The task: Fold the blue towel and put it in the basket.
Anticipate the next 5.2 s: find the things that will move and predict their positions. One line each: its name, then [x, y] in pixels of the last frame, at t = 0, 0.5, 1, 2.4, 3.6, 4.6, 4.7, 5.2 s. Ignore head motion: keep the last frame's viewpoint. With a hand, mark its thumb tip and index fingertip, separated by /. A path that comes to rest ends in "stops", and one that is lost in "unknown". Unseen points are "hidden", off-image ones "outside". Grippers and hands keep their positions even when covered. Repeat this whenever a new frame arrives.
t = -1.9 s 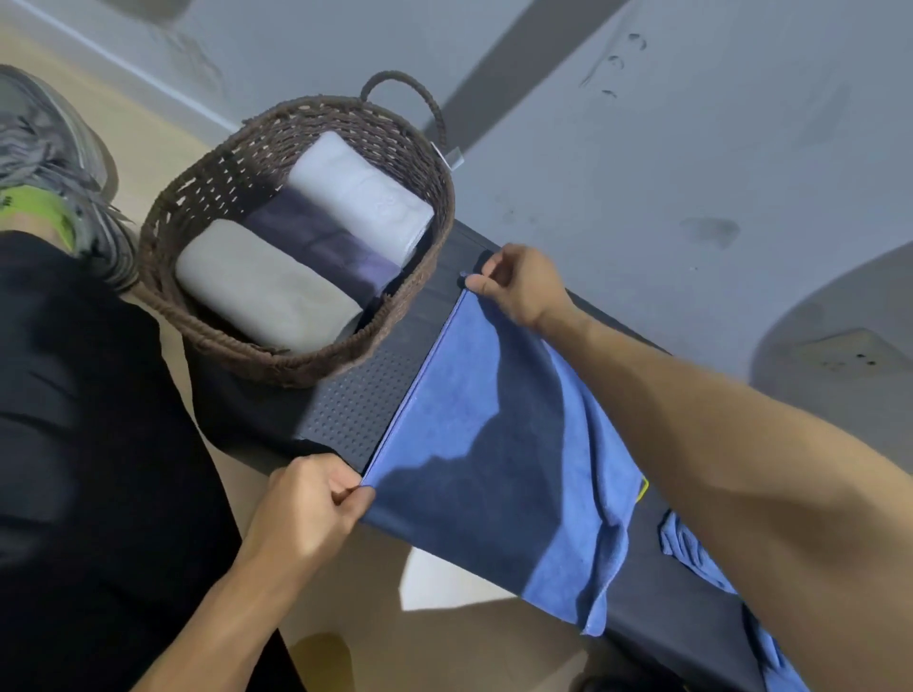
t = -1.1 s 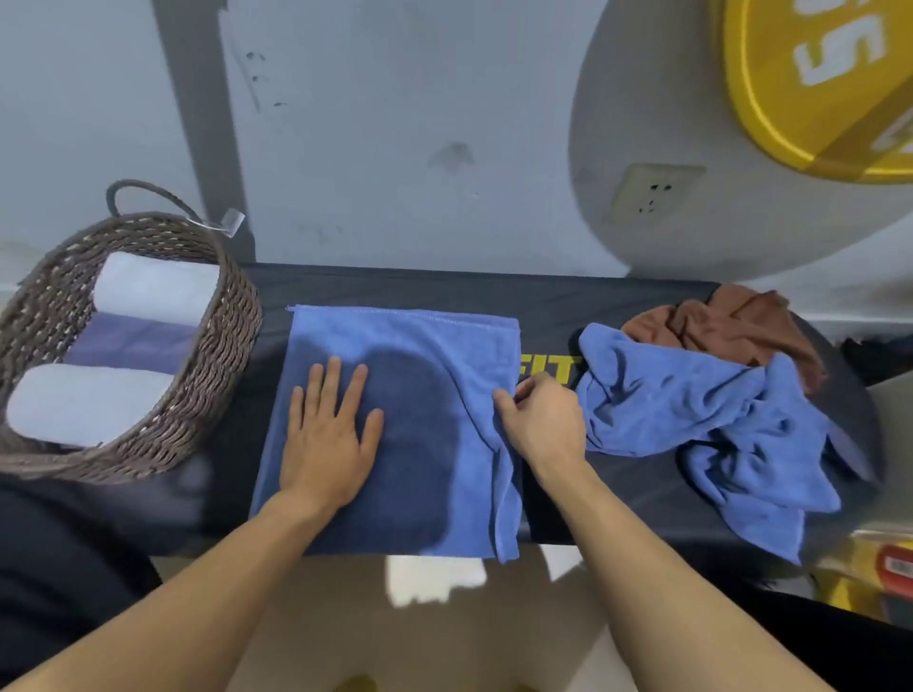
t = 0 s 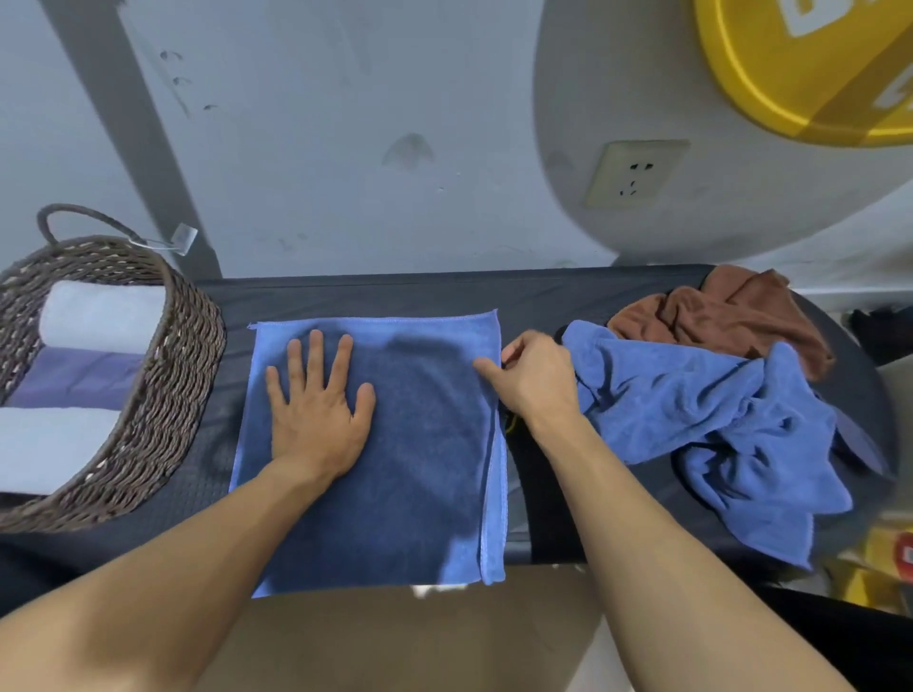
blue towel: [378, 454] [359, 459] [358, 463] [363, 460] [363, 448] [357, 448] [356, 443] [363, 440]
left hand: [362, 384]/[338, 338] [435, 555]/[450, 505] [439, 545]/[454, 492] [316, 568]/[316, 514] [330, 597]/[333, 540] [343, 524]/[331, 536] [354, 532]/[324, 545] [303, 507]/[296, 514]
right hand: [481, 360]/[507, 363] [470, 537]/[505, 518] [508, 588]/[509, 578] [478, 522]/[505, 538] [423, 602]/[394, 521] [410, 548]/[401, 531] [409, 514]/[409, 510] [431, 503]/[441, 499]

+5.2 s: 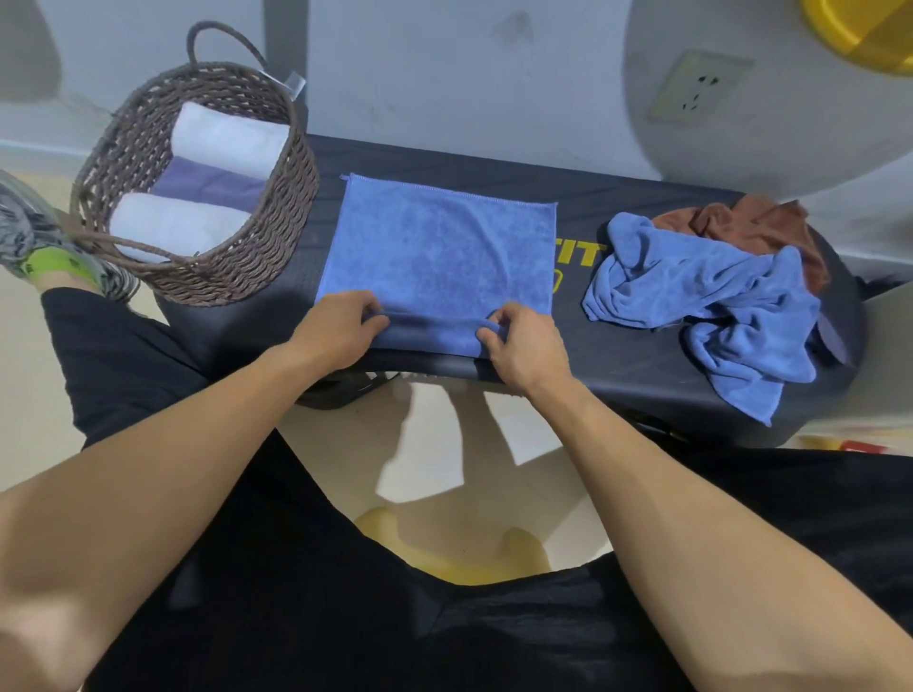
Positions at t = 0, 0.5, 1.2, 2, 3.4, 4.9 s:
blue towel: [439, 268] [442, 276] [440, 313] [436, 302] [436, 316] [497, 314]
left hand: [384, 314]/[376, 319] [352, 342]/[347, 339] [332, 332]/[336, 343] [340, 305]/[333, 323] [441, 325]/[439, 286] [493, 272]/[496, 273]
right hand: [486, 327]/[493, 328] [487, 330]/[502, 327] [538, 387]/[544, 383] [545, 314]/[551, 326] [516, 321]/[551, 328] [532, 278]/[541, 273]

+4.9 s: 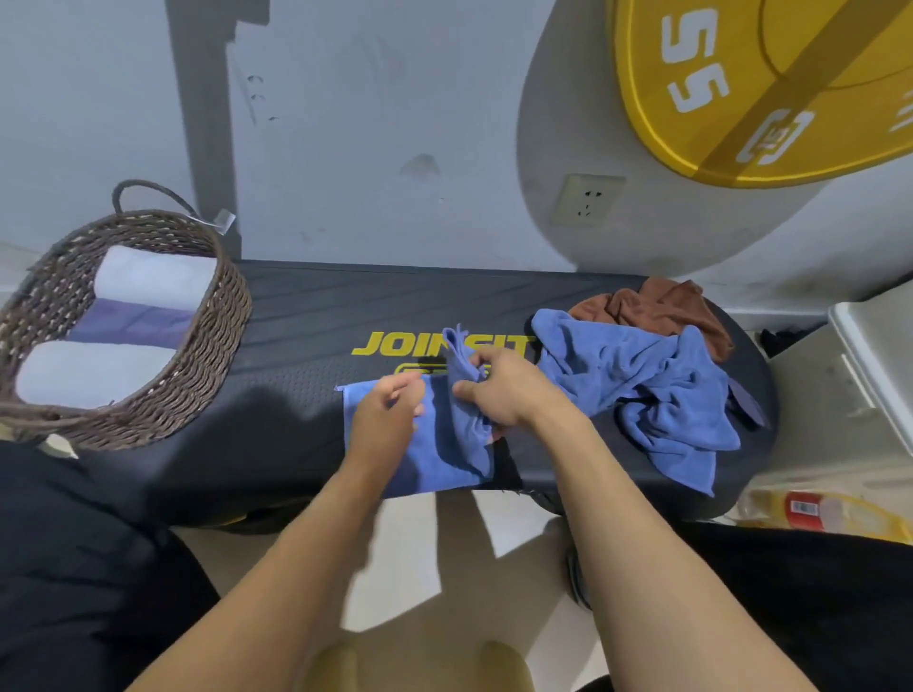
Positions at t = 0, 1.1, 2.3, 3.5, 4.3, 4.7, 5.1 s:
blue towel: [432, 425] [400, 431] [417, 410] [453, 426] [441, 425] [437, 418] [427, 438]
left hand: [423, 384]/[428, 383] [333, 410]/[339, 409] [392, 435]/[385, 416] [434, 494]/[427, 447] [405, 424]/[382, 410] [387, 405]/[367, 417] [375, 409]/[358, 435]
right hand: [462, 386]/[469, 380] [394, 457]/[410, 399] [424, 440]/[411, 346] [486, 385]/[474, 386] [467, 442]/[472, 431] [472, 402]/[477, 421] [469, 405]/[481, 423]

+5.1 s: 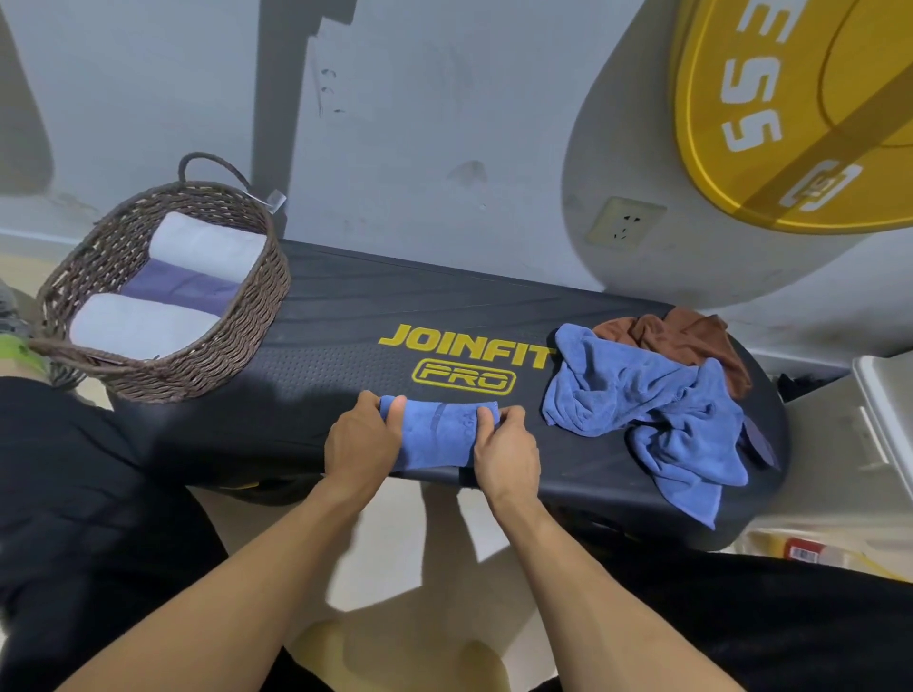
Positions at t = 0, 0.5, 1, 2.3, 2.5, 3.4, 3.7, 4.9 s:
blue towel: [438, 434] [433, 433] [458, 412] [231, 231] [220, 228] [199, 230] stops
blue towel: [653, 404] [653, 404] [653, 404] [653, 404] [653, 404] [653, 404] [663, 404] [492, 399]
left hand: [396, 397]/[377, 420] [400, 410]/[384, 453] [451, 382]/[420, 404] [168, 202]/[153, 221] [157, 204]/[134, 220] [492, 300]/[494, 305] [626, 393]/[633, 364] [482, 334]/[486, 345]
right hand: [487, 406]/[496, 425] [489, 407]/[499, 429] [485, 418]/[514, 352] [208, 218]/[219, 202] [221, 266]/[221, 230] [565, 337]/[569, 329] [688, 418]/[689, 384] [500, 405]/[503, 405]

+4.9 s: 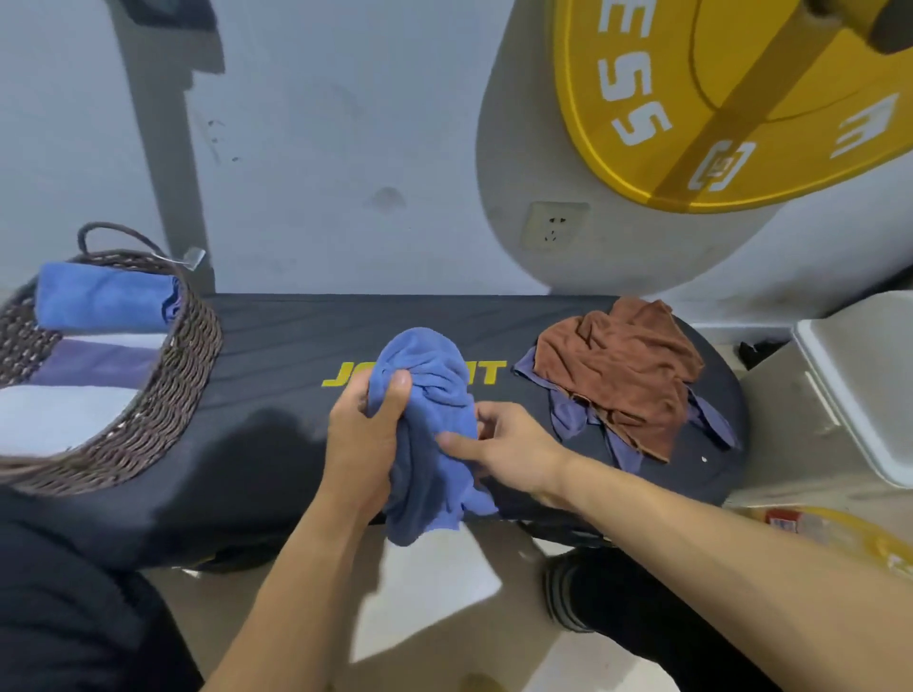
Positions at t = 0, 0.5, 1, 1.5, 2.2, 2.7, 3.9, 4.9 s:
blue towel: [427, 435] [469, 435] [487, 443] [490, 403] [477, 418] [461, 438] [390, 391] [382, 386]
left hand: [403, 371]/[413, 379] [359, 395]/[362, 399] [565, 392]/[560, 361] [464, 334]/[452, 357] [383, 347]/[382, 361] [465, 420]/[442, 334] [359, 339]/[325, 336] [348, 388]/[337, 401]
right hand: [437, 439]/[445, 436] [568, 406]/[578, 404] [543, 361]/[552, 375] [570, 388]/[557, 383] [540, 378]/[531, 380] [495, 381]/[506, 381] [485, 327]/[476, 324] [447, 396]/[468, 401]

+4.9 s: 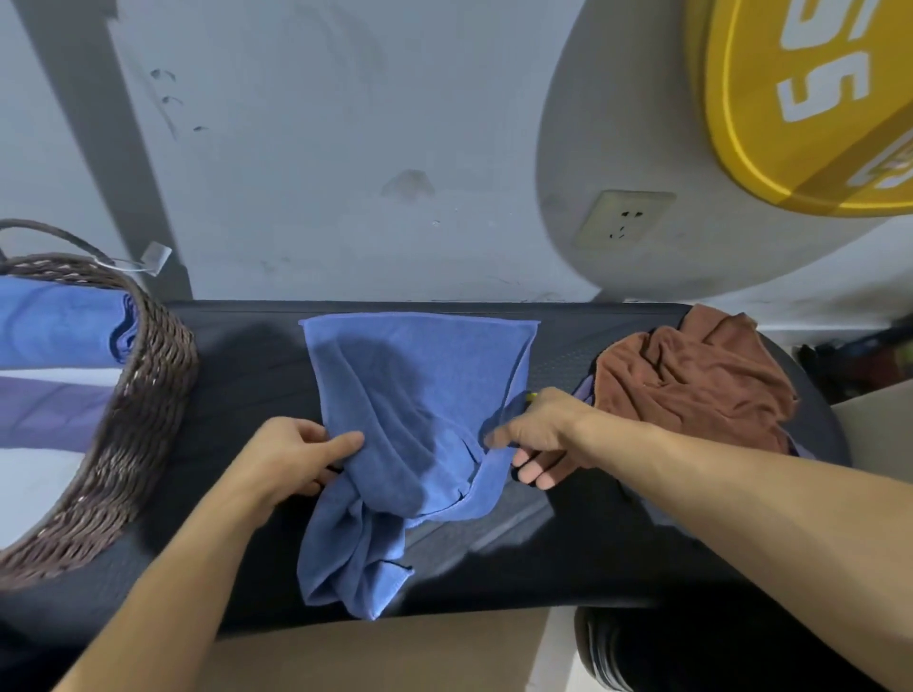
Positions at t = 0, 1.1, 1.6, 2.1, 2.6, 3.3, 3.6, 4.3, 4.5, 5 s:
blue towel: [407, 435] [418, 440] [450, 508] [442, 535] [434, 553] [449, 628] [449, 573] [434, 484] [432, 483] [427, 501]
left hand: [364, 439]/[350, 453] [439, 542]/[426, 547] [494, 642]/[489, 650] [508, 626]/[489, 615] [498, 667]/[497, 673] outside outside [419, 608]/[386, 607] [385, 571]/[381, 573] [288, 556]/[304, 556]
right hand: [488, 445]/[512, 447] [410, 503]/[429, 510] [547, 541]/[543, 539] [501, 684]/[527, 591] [529, 633]/[526, 566] [515, 578]/[515, 598] [564, 484]/[563, 511] [498, 637]/[548, 627] [524, 614]/[531, 607] [573, 558]/[578, 526]

